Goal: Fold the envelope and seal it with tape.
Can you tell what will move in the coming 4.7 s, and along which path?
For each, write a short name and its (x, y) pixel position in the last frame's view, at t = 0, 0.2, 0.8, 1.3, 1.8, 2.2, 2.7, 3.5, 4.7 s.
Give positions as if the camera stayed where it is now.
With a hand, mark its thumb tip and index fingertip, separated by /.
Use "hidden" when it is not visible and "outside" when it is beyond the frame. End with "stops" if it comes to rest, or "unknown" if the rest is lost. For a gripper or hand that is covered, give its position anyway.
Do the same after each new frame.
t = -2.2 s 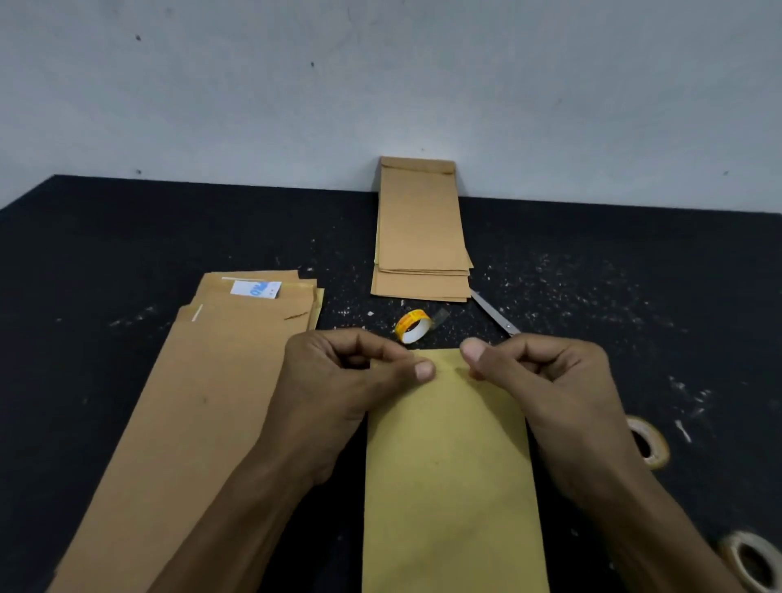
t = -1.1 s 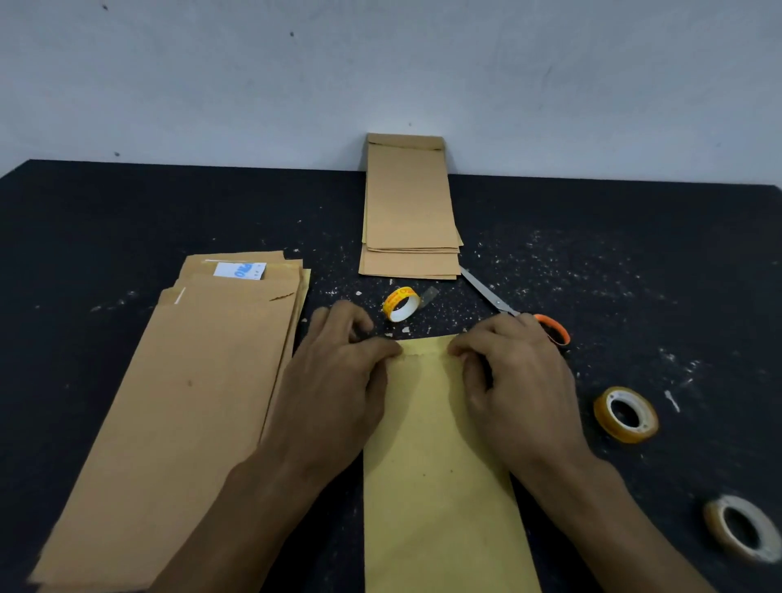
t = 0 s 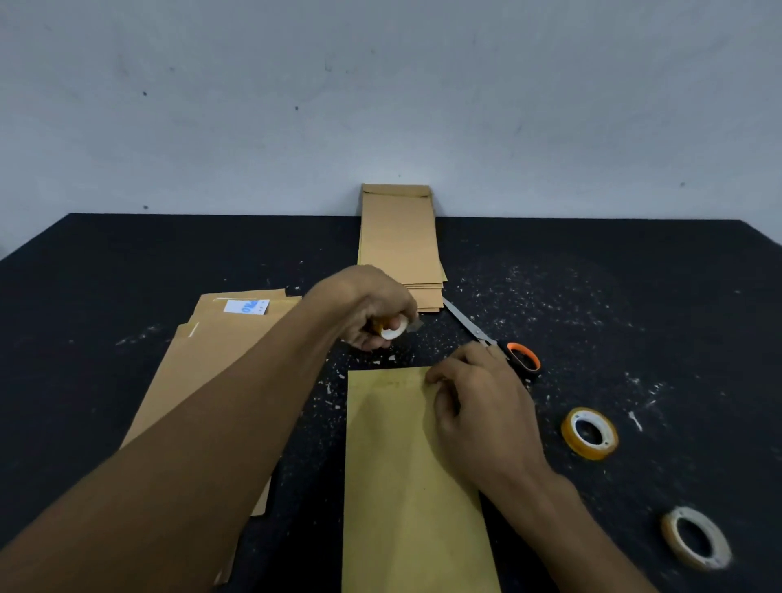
yellow envelope: (413, 487) (415, 483) (411, 481) (384, 467) stops
small yellow tape roll: (391, 326) (392, 330) (385, 341) (387, 358) (390, 345) (385, 352) (388, 357) (393, 412) (275, 395)
orange and black scissors: (492, 342) (492, 342) (492, 342) (492, 342) (492, 342) (492, 342) (492, 342) (490, 330) (411, 401)
left hand: (414, 315)/(403, 321) (409, 316)/(404, 329) (384, 328)/(410, 301) (395, 343)/(398, 302) (384, 327)/(359, 253) (390, 336)/(352, 257) (388, 345)/(336, 251) (397, 378)/(383, 273) (300, 361)/(340, 261)
right hand: (445, 386)/(427, 378) (445, 385)/(427, 375) (434, 379)/(424, 359) (388, 376)/(378, 369) (398, 354)/(383, 359) (388, 357)/(381, 377) (388, 362)/(380, 382) (478, 349)/(501, 353) (423, 451)/(397, 410)

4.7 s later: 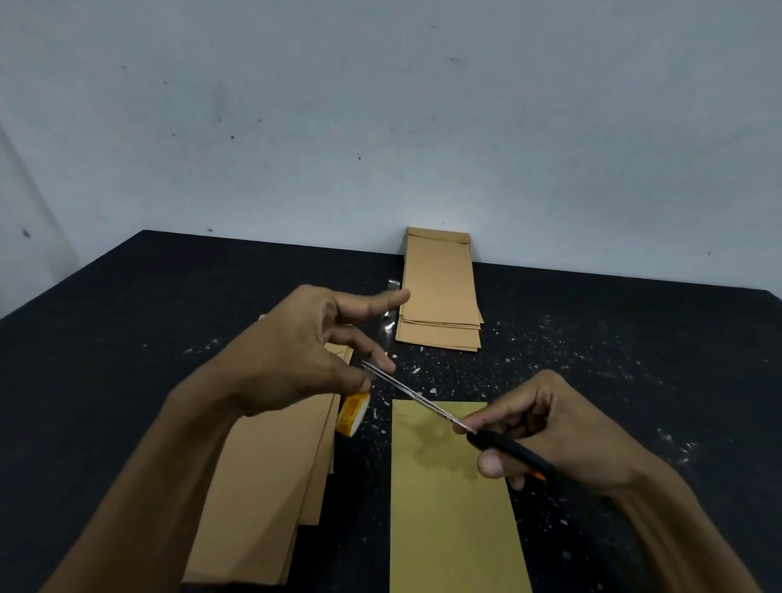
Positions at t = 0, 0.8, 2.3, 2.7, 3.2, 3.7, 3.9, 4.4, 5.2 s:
small yellow tape roll: (353, 413) (397, 379) (445, 346) (429, 361) (433, 362) (434, 370) stops
orange and black scissors: (470, 432) (529, 382) hidden (507, 358) stops
clear tape strip: (390, 315) (404, 279) hidden hidden hidden (425, 289) (434, 296) (444, 301) (458, 337)
left hand: (369, 385)/(411, 301) (401, 354)/(415, 251) (461, 357)/(445, 353) (443, 354)/(423, 356) (460, 353)/(452, 317) (374, 266)/(414, 247) (390, 274)/(426, 252) (419, 294)/(430, 259) (421, 331)/(444, 348)
right hand: (479, 479)/(453, 439) (514, 402)/(542, 400) (460, 323)/(454, 330) (443, 354)/(440, 352) (449, 358)/(454, 353) (448, 314)/(444, 322) (446, 317)/(447, 325) (455, 319)/(456, 327) (503, 333)/(504, 343)

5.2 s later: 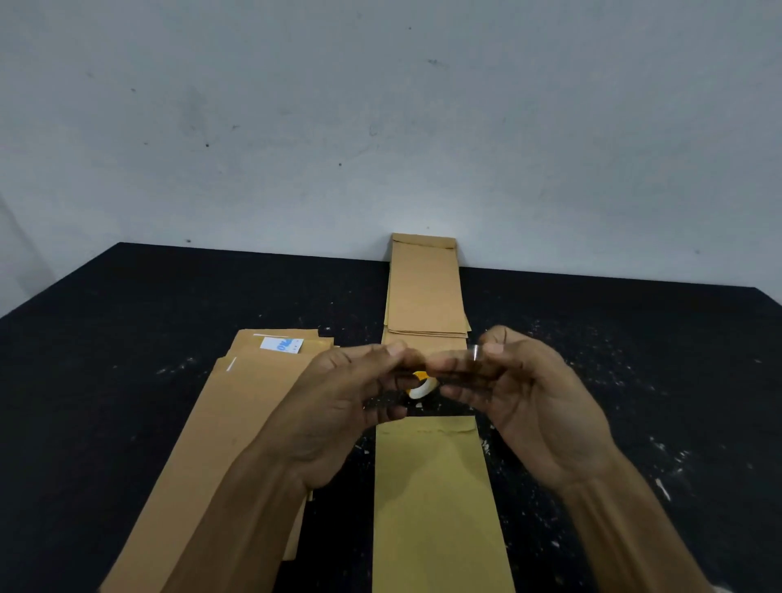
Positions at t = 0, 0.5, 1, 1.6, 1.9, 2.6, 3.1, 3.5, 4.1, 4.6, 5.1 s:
yellow envelope: (437, 514) (437, 514) (437, 514) (439, 516) (440, 523) (436, 537) (427, 551) (436, 556) (441, 393) (430, 282) (424, 273)
clear tape strip: (440, 355) (429, 407) (431, 425) (430, 432) (430, 433) (424, 435) (428, 435) (427, 434) hidden hidden hidden
left hand: (400, 349)/(426, 366) (399, 399)/(401, 417) (418, 412)/(405, 424) (417, 419)/(407, 429) (423, 419)/(405, 429) (394, 422)/(383, 417) (393, 417)/(389, 399) (389, 423)/(390, 415) (397, 327)/(397, 323) (404, 272)/(399, 278) (401, 266)/(396, 264)
right hand: (486, 351)/(487, 360) (463, 406)/(464, 418) (450, 418)/(461, 432) (450, 424)/(462, 438) (450, 424)/(464, 442) (464, 426)/(473, 431) (465, 439)/(486, 424) (464, 430)/(479, 418) (475, 380)/(479, 394) (450, 275)/(455, 284) (441, 269)/(460, 270)

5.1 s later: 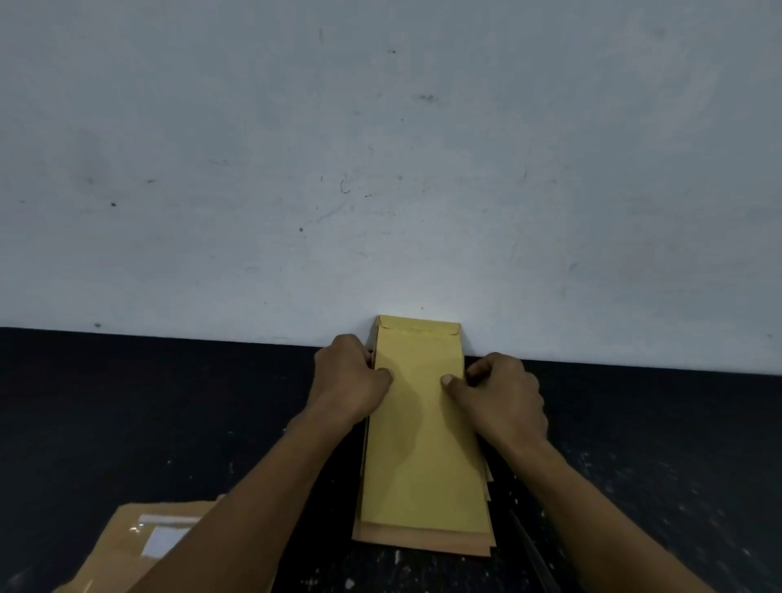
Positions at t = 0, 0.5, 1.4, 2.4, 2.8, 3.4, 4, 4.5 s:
brown envelope: (128, 556) (128, 556) outside outside outside outside outside outside
white and blue paper slip: (165, 542) (165, 542) (165, 542) (247, 498) (270, 524) hidden hidden hidden
left hand: (385, 368)/(378, 368) (288, 464)/(281, 465) outside outside unknown
right hand: (442, 371)/(467, 370) (350, 498)/(350, 510) outside outside unknown

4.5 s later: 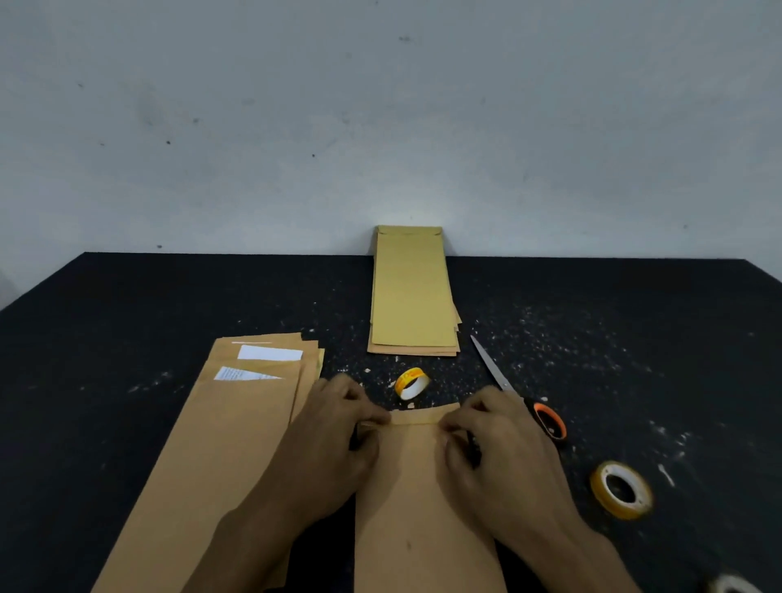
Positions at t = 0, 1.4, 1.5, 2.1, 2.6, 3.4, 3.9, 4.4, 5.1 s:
small yellow tape roll: (412, 384) (403, 371) (401, 371) (441, 355) (438, 343) (424, 365) (441, 422) (417, 409) (334, 452)
orange and black scissors: (519, 396) (519, 396) (519, 396) (519, 396) (519, 396) (519, 396) (514, 402) (484, 372) (457, 459)
brown envelope: (418, 514) (400, 524) (399, 523) (418, 515) stops
left hand: (383, 424)/(402, 402) (418, 352)/(417, 370) (414, 351)/(422, 369) (441, 343)/(465, 334) (434, 333)/(439, 296) (427, 340)/(379, 253) (447, 389)/(426, 283) (423, 376)/(405, 268) (359, 426)/(405, 328)
right hand: (445, 442)/(434, 429) (440, 437)/(428, 430) (443, 437)/(429, 428) (450, 397)/(454, 371) (432, 351)/(423, 366) (428, 366)/(412, 388) (515, 421)/(523, 406) (475, 410)/(467, 371) (463, 502)/(441, 466)

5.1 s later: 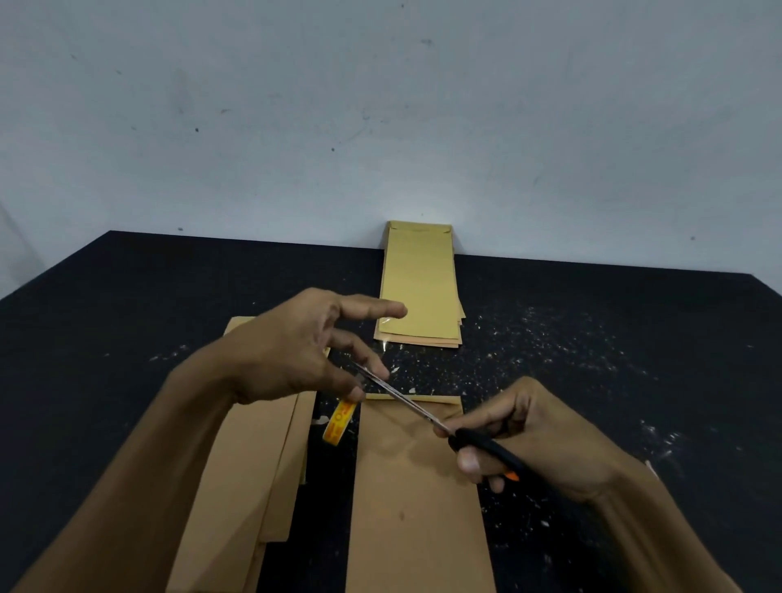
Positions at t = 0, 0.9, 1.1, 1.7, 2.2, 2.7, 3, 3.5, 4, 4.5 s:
small yellow tape roll: (340, 421) (434, 394) (442, 398) (456, 354) (433, 361) stops
orange and black scissors: (452, 433) (524, 394) (520, 387) stops
clear tape strip: (386, 336) (435, 302) (453, 300) hidden hidden hidden (420, 291) (443, 282) (456, 269) (426, 283)
left hand: (364, 400)/(411, 314) (445, 368)/(453, 267) (455, 372)/(469, 266) (473, 340)/(443, 284) (447, 362)/(431, 364) (450, 365)/(435, 355) (415, 269)/(425, 256) (406, 258)/(433, 248) (426, 261)/(439, 239) (391, 280)/(396, 276)
right hand: (456, 473)/(437, 442) (514, 414)/(535, 392) (463, 353)/(462, 361) (470, 315)/(465, 316) (449, 351)/(445, 352) (454, 360)/(467, 348) (455, 333)/(457, 331) (450, 301)/(449, 314) (470, 279)/(475, 281) (492, 274)/(496, 281)

